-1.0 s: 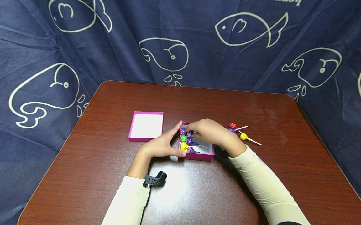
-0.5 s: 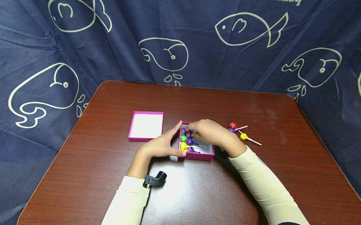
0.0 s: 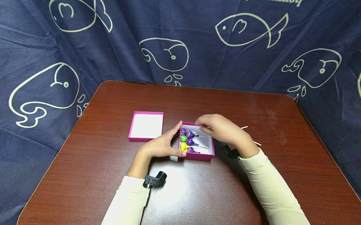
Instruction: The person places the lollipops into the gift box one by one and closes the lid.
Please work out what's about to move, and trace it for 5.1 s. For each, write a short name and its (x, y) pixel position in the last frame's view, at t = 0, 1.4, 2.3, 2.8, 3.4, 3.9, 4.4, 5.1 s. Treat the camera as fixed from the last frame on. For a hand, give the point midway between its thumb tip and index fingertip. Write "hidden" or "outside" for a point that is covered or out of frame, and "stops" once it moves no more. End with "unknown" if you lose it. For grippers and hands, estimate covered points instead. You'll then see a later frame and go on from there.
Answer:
red lollipop: hidden hidden (232, 125) (231, 120) (219, 119) (207, 123) (194, 133) (187, 144)
right hand: (201, 128) (233, 123) (235, 127) (233, 123) (221, 121) (209, 125) (197, 135) (191, 145)

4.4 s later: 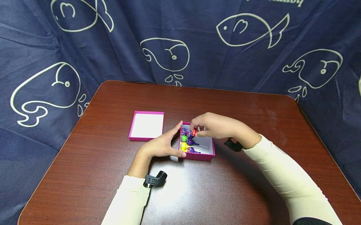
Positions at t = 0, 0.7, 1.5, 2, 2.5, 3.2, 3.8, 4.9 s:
red lollipop: (195, 133) (187, 144) (185, 147) stops
right hand: (197, 135) (191, 145) (189, 148) (190, 146) (206, 130) (234, 130) (233, 135) (230, 131)

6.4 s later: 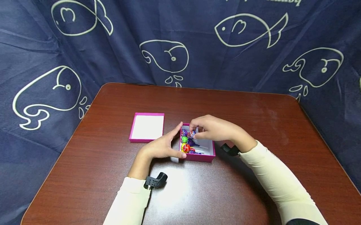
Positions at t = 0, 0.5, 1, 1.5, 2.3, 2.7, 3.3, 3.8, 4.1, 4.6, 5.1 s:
purple lollipop: (193, 134) (189, 139) stops
right hand: (196, 136) (192, 140) (191, 142) (190, 142) (190, 139) (190, 141) (190, 140) (201, 130) (216, 127) (238, 130) (247, 135)

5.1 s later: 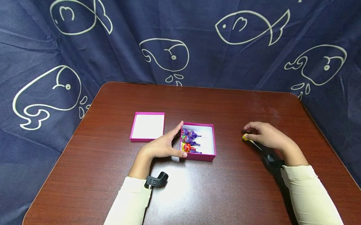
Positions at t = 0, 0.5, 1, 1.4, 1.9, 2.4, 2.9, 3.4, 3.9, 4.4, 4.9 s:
yellow lollipop: (246, 137) (246, 137) (243, 134) (230, 130) (210, 129) (195, 131) (190, 132) stops
right hand: (248, 134) (248, 138) (244, 135) (232, 132) (212, 130) (196, 133) (193, 133) stops

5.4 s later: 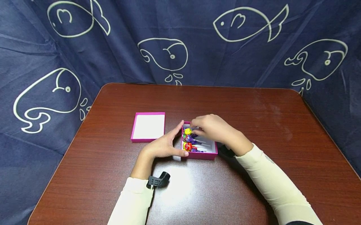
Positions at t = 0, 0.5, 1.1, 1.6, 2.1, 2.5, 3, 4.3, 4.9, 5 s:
pink gift box lid: (149, 127) (149, 127) (149, 127) (149, 127) (148, 126) (148, 126) (147, 110) (194, 114) (198, 130) (198, 131)
left hand: (189, 137) (188, 136) (166, 121) (138, 120) (136, 127) (137, 125) (134, 107) (179, 113) (185, 140) (186, 142)
right hand: (195, 132) (196, 128) (176, 130) (159, 131) (157, 135) (159, 132) (165, 114) (213, 115) (218, 142) (219, 144)

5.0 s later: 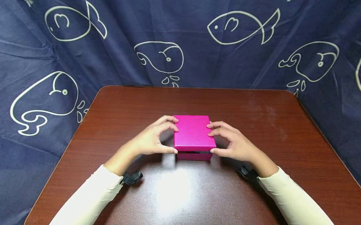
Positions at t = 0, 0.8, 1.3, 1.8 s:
pink gift box lid: (193, 133) (195, 137) (195, 140) (195, 140)
left hand: (180, 143) (183, 147) stops
right hand: (213, 145) (214, 150) stops

